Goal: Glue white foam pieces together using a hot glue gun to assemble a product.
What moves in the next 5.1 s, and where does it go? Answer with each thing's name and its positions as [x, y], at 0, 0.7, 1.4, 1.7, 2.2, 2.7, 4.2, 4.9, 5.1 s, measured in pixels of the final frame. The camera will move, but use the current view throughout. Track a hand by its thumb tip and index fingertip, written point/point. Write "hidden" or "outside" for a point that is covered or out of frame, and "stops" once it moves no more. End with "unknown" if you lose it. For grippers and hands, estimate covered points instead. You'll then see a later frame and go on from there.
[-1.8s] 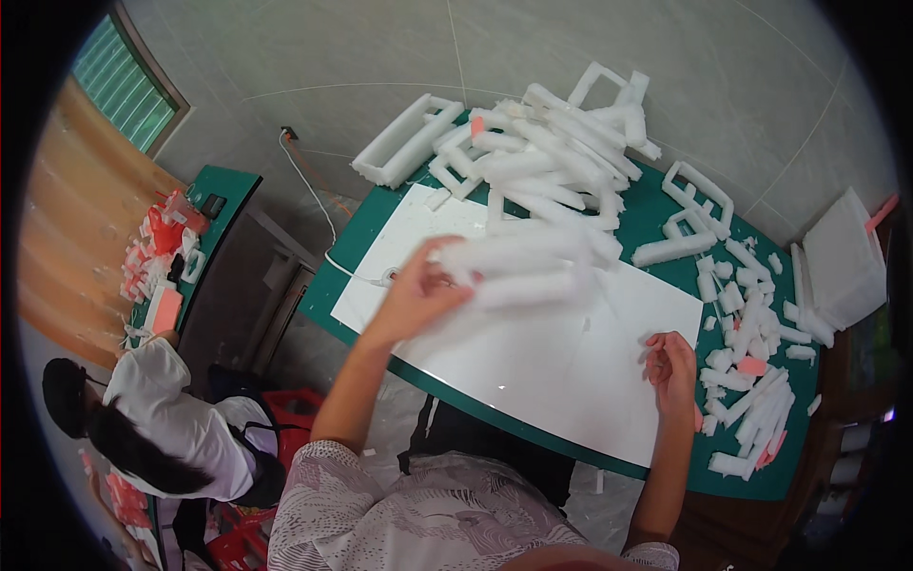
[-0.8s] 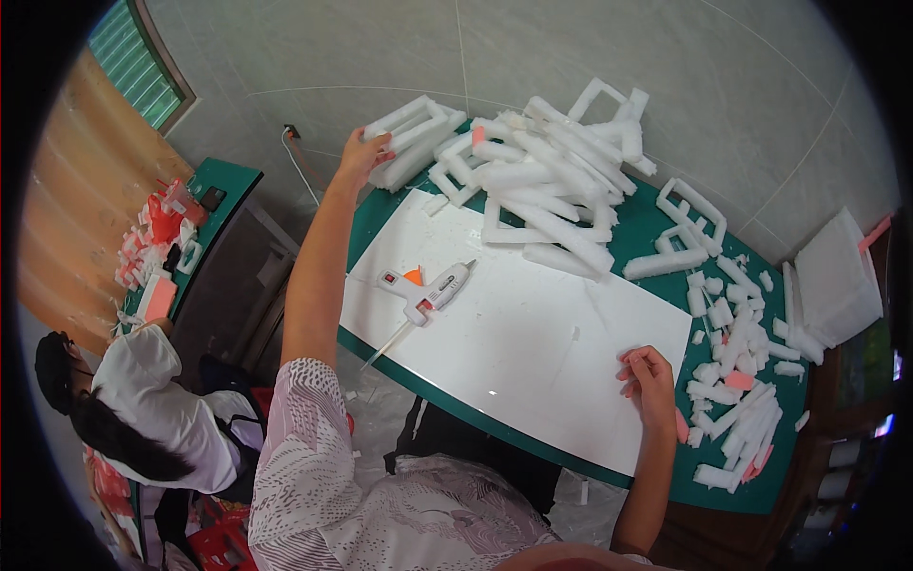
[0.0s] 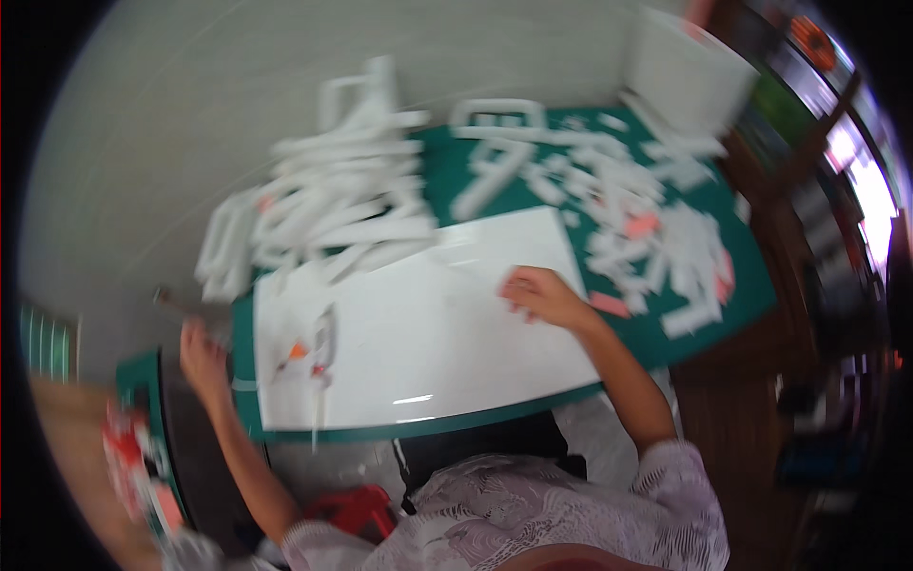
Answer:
left hand: [195, 325]/[203, 332] [324, 463]/[331, 474] [370, 437]/[382, 428] [401, 360]/[411, 336] [450, 276]/[455, 269] [486, 226]/[486, 216] [493, 240]/[481, 228] [484, 227]/[486, 228] [484, 230]/[487, 229]
right hand: [502, 290]/[500, 292] [494, 274]/[493, 278] [535, 219]/[535, 202] [527, 223]/[524, 204] [474, 233]/[470, 222] [495, 234]/[494, 225] [501, 243]/[493, 231] [513, 224]/[516, 222] [516, 220]/[519, 217]

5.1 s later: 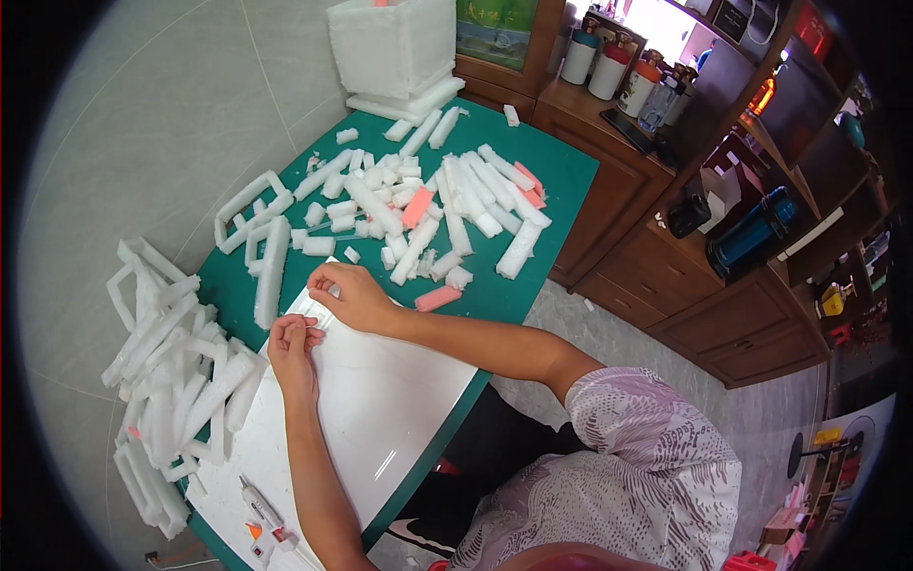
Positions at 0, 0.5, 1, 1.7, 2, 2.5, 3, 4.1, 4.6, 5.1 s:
right hand: [310, 290]/[312, 285] [311, 289]/[310, 288] [309, 297]/[313, 297] [309, 292]/[305, 288] [309, 291]/[304, 285] [308, 302]/[304, 294] [308, 301]/[312, 300] [318, 272]/[318, 263] stops

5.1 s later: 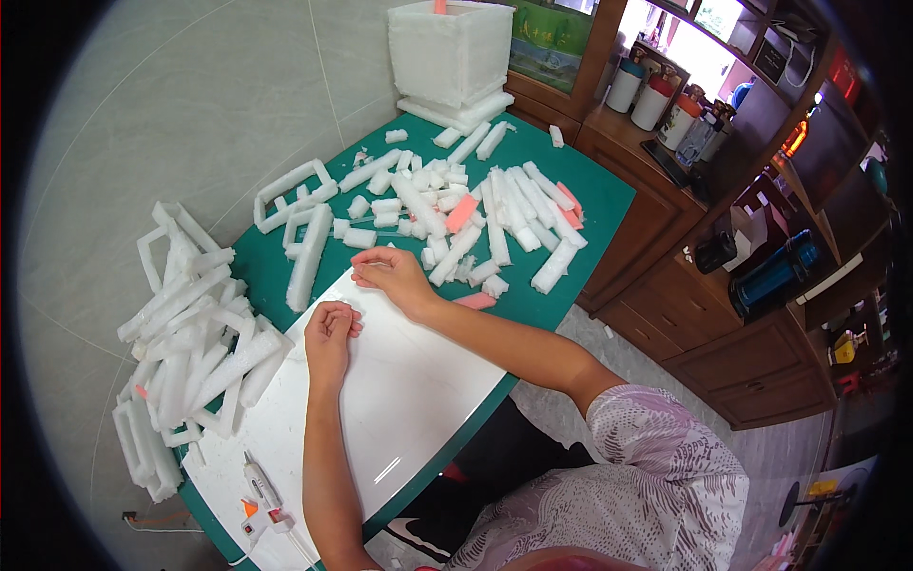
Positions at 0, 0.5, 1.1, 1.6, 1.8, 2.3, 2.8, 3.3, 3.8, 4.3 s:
right hand: [357, 267]/[350, 257] [354, 274]/[348, 263] [353, 272]/[351, 268] [354, 271]/[349, 274] [353, 272]/[348, 275] [352, 270]/[348, 275] [357, 263]/[350, 259] [355, 270]/[349, 262] [362, 266]/[360, 247] [358, 287]/[355, 226]

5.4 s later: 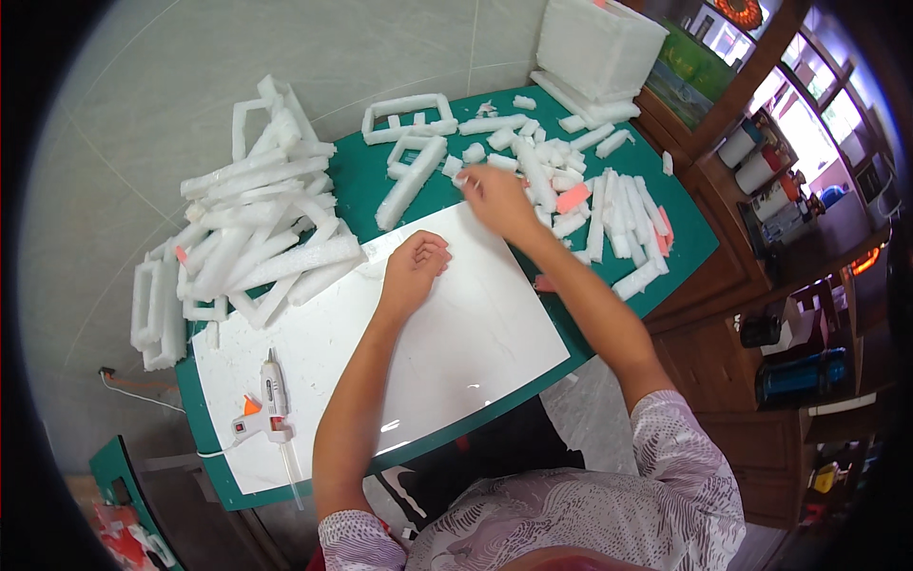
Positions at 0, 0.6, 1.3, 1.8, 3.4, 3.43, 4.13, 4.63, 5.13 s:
left hand: [439, 252]/[442, 246] [458, 252]/[457, 248] [456, 243]/[456, 240] [451, 242]/[454, 232] [363, 273]/[363, 267] [360, 274]/[362, 267] [341, 295]/[328, 283] [338, 296]/[328, 283] [348, 292]/[342, 283]
right hand: [467, 183]/[460, 175] [499, 104]/[497, 90] [503, 87]/[504, 86] [476, 207]/[471, 203] [448, 245]/[437, 232] [446, 246]/[436, 234] [441, 255]/[434, 251] [434, 253]/[428, 245] [430, 255]/[426, 250]

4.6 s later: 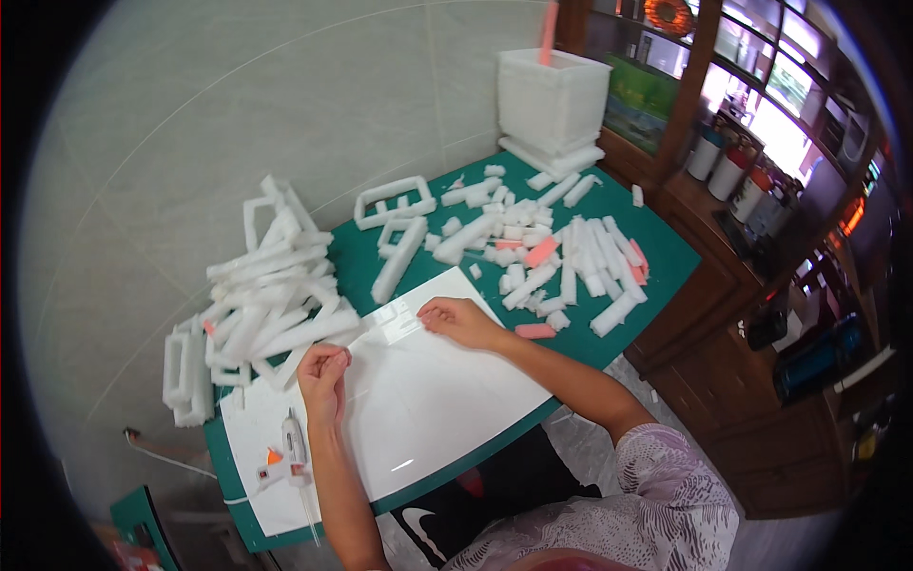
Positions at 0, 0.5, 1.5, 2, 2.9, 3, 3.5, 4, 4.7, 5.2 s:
left hand: [343, 361]/[334, 351] [352, 358]/[346, 350] [373, 384]/[339, 313] [371, 362]/[373, 347] [390, 368]/[390, 362] [390, 368]/[390, 364] [391, 367]/[392, 362] [391, 377]/[391, 370] [393, 379]/[396, 371] [401, 377]/[402, 368]
right hand: [426, 320]/[421, 313] [423, 321]/[419, 318] [424, 323]/[418, 318] [422, 324]/[418, 318] [576, 224]/[575, 218] [572, 224]/[570, 218] [622, 197]/[620, 186] [628, 192]/[626, 186] [645, 216]/[637, 214] [596, 266]/[608, 244]

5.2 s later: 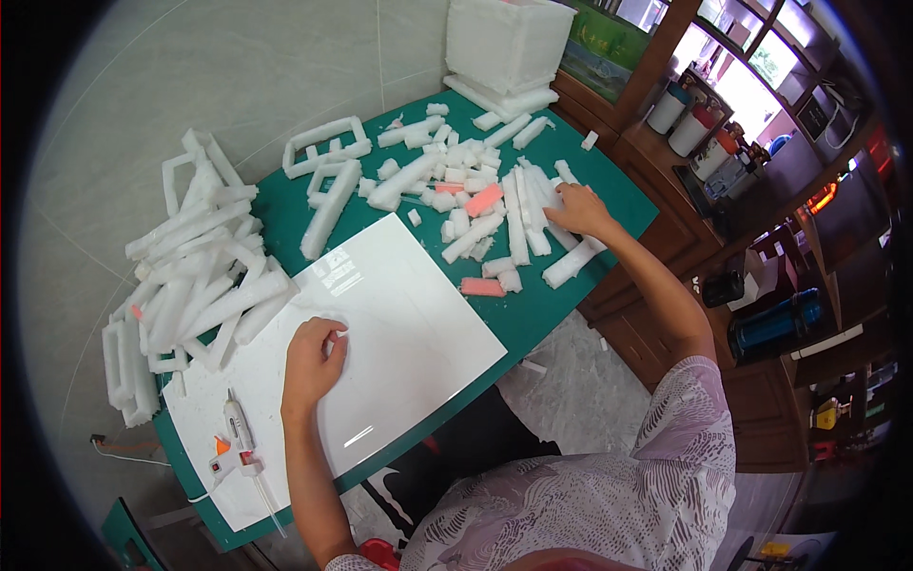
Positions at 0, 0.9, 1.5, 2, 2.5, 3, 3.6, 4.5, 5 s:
long white foam strip: [549, 211] [440, 220] [356, 319] [366, 267] [529, 283] [413, 240] [341, 347] [347, 385] [339, 387]
bunch of long white foam strips: [539, 208] [469, 241] [438, 289] [536, 282] [557, 293] [528, 273] [459, 293] stops
short thick white foam strip: [571, 263] [571, 263] [571, 263] [571, 263] [571, 263] [571, 263] [571, 263] [552, 257] [562, 242]
left hand: [338, 340]/[339, 329] [372, 344]/[353, 293] [376, 335]/[359, 301] [368, 320]/[388, 291] [514, 264]/[525, 243] [386, 262]/[381, 243] [328, 370]/[311, 356] [337, 424]/[321, 411] [346, 416]/[327, 400]
right hand: [544, 210]/[556, 187] [482, 244]/[462, 220] [473, 285]/[442, 292] [565, 276]/[523, 281] [565, 279]/[530, 291] [549, 274]/[537, 251] [562, 218]/[568, 196] [567, 262]/[549, 241] [555, 257]/[557, 233]

